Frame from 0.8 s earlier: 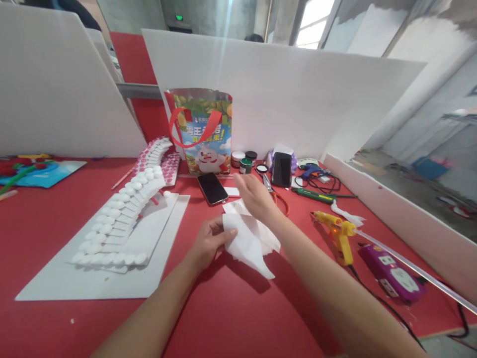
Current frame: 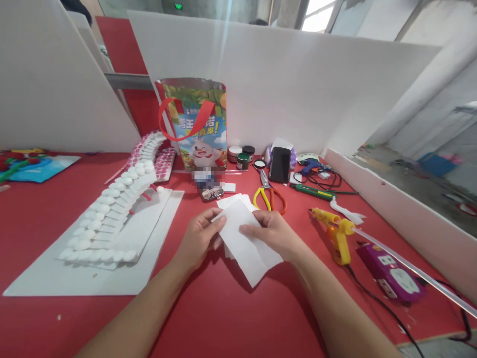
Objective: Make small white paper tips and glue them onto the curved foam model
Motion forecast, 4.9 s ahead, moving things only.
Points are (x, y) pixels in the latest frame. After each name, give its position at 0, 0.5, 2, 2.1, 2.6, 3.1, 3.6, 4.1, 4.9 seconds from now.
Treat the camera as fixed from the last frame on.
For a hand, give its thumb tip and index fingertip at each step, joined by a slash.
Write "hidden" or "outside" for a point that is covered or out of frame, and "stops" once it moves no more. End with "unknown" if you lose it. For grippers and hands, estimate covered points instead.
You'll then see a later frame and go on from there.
white tissue paper sheet: (247, 242) (248, 243) (250, 250) (250, 250) (248, 248) (240, 242) (246, 242) (236, 238) (241, 238)
left hand: (232, 216)/(229, 220) (231, 217)/(230, 219) (229, 214)/(231, 235) (228, 214)/(229, 234) (229, 221)/(224, 233) (226, 216)/(225, 227) (226, 225)/(231, 226) (227, 228)/(230, 229) (231, 231)/(237, 233)
right hand: (237, 227)/(242, 229) (241, 226)/(237, 215) (251, 232)/(239, 233) (252, 233)/(238, 234) (270, 236)/(254, 243) (228, 233)/(227, 224) (256, 230)/(242, 213) (223, 235)/(233, 246) (234, 228)/(237, 242)

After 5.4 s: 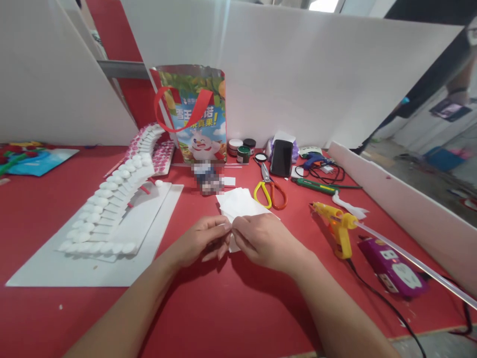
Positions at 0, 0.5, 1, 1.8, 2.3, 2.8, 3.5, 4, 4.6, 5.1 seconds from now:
white tissue paper sheet: (233, 229) (234, 227) (232, 228) (228, 221) (231, 220) (248, 252) (247, 250) (244, 241) stops
left hand: (234, 223)/(228, 242) (236, 235)/(227, 246) (232, 223)/(224, 240) (226, 216)/(230, 244) (228, 222)/(221, 231) (229, 225)/(224, 237) (231, 220)/(239, 217) (226, 215)/(231, 215) (226, 215)/(228, 222) (226, 217)/(231, 220)
right hand: (234, 234)/(238, 240) (236, 235)/(246, 243) (234, 231)/(238, 238) (235, 223)/(239, 235) (234, 221)/(233, 224) (234, 219)/(238, 230) (234, 217)/(239, 222) (237, 199)/(236, 217) (228, 213)/(237, 217) (230, 214)/(236, 217)

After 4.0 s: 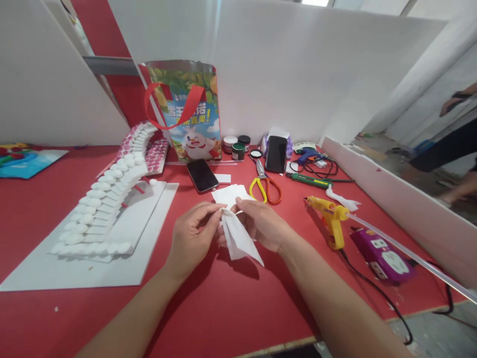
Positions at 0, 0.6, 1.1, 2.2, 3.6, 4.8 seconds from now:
right hand: (232, 195)/(231, 213) (223, 208)/(232, 212) (224, 209)/(231, 212) (229, 212)/(234, 219) (222, 211)/(234, 214) (220, 214)/(229, 211)

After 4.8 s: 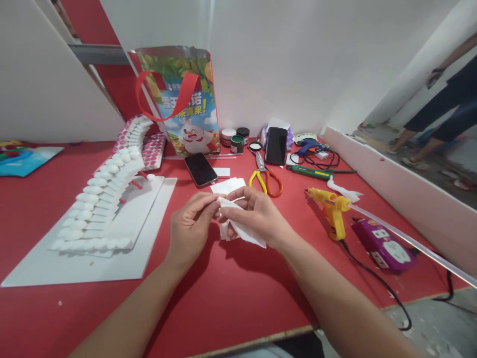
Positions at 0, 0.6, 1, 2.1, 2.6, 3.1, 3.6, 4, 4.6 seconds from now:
white tissue paper sheet: (240, 223) (243, 219) (240, 223) (246, 221) (247, 224) (235, 216) (237, 218) (241, 215) (239, 210)
right hand: (218, 208)/(227, 204) (226, 198)/(231, 199) (225, 203)/(232, 209) (238, 180)/(234, 201) (228, 199)/(220, 206) (225, 201)/(232, 210) (229, 200)/(230, 207) (232, 188)/(235, 204) (230, 189)/(223, 204)

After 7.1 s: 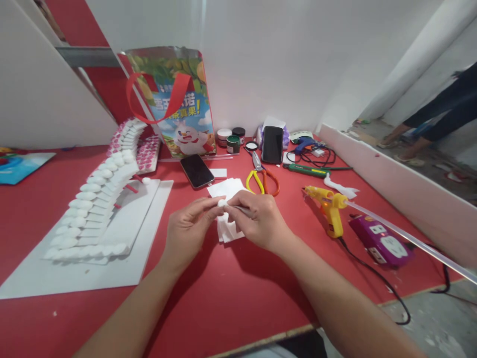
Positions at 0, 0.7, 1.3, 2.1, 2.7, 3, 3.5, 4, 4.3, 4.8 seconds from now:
white tissue paper sheet: (225, 205) (225, 207) (228, 210) (221, 205) (223, 205) (234, 212) (222, 205) (222, 205) (223, 206) (229, 210)
right hand: (225, 207)/(229, 217) (226, 208)/(228, 217) (224, 193)/(229, 208) (224, 207)/(227, 224) (227, 197)/(229, 217) (231, 198)/(221, 212) (223, 205)/(221, 213) (227, 206)/(230, 217) (228, 208)/(230, 219) (227, 198)/(228, 213)

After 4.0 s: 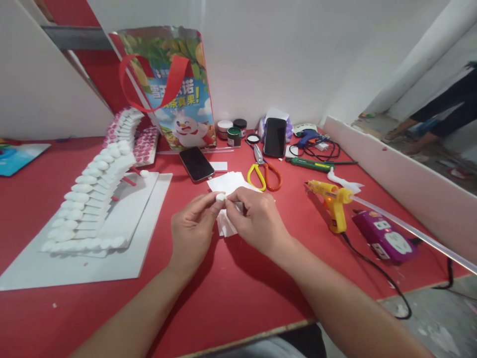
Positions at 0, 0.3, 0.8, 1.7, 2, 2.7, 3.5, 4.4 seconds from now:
right hand: (228, 200)/(231, 211) (229, 202)/(231, 213) (228, 191)/(229, 207) (224, 200)/(221, 208) (225, 198)/(222, 208) (228, 199)/(229, 208) (228, 189)/(228, 205) (228, 199)/(229, 207)

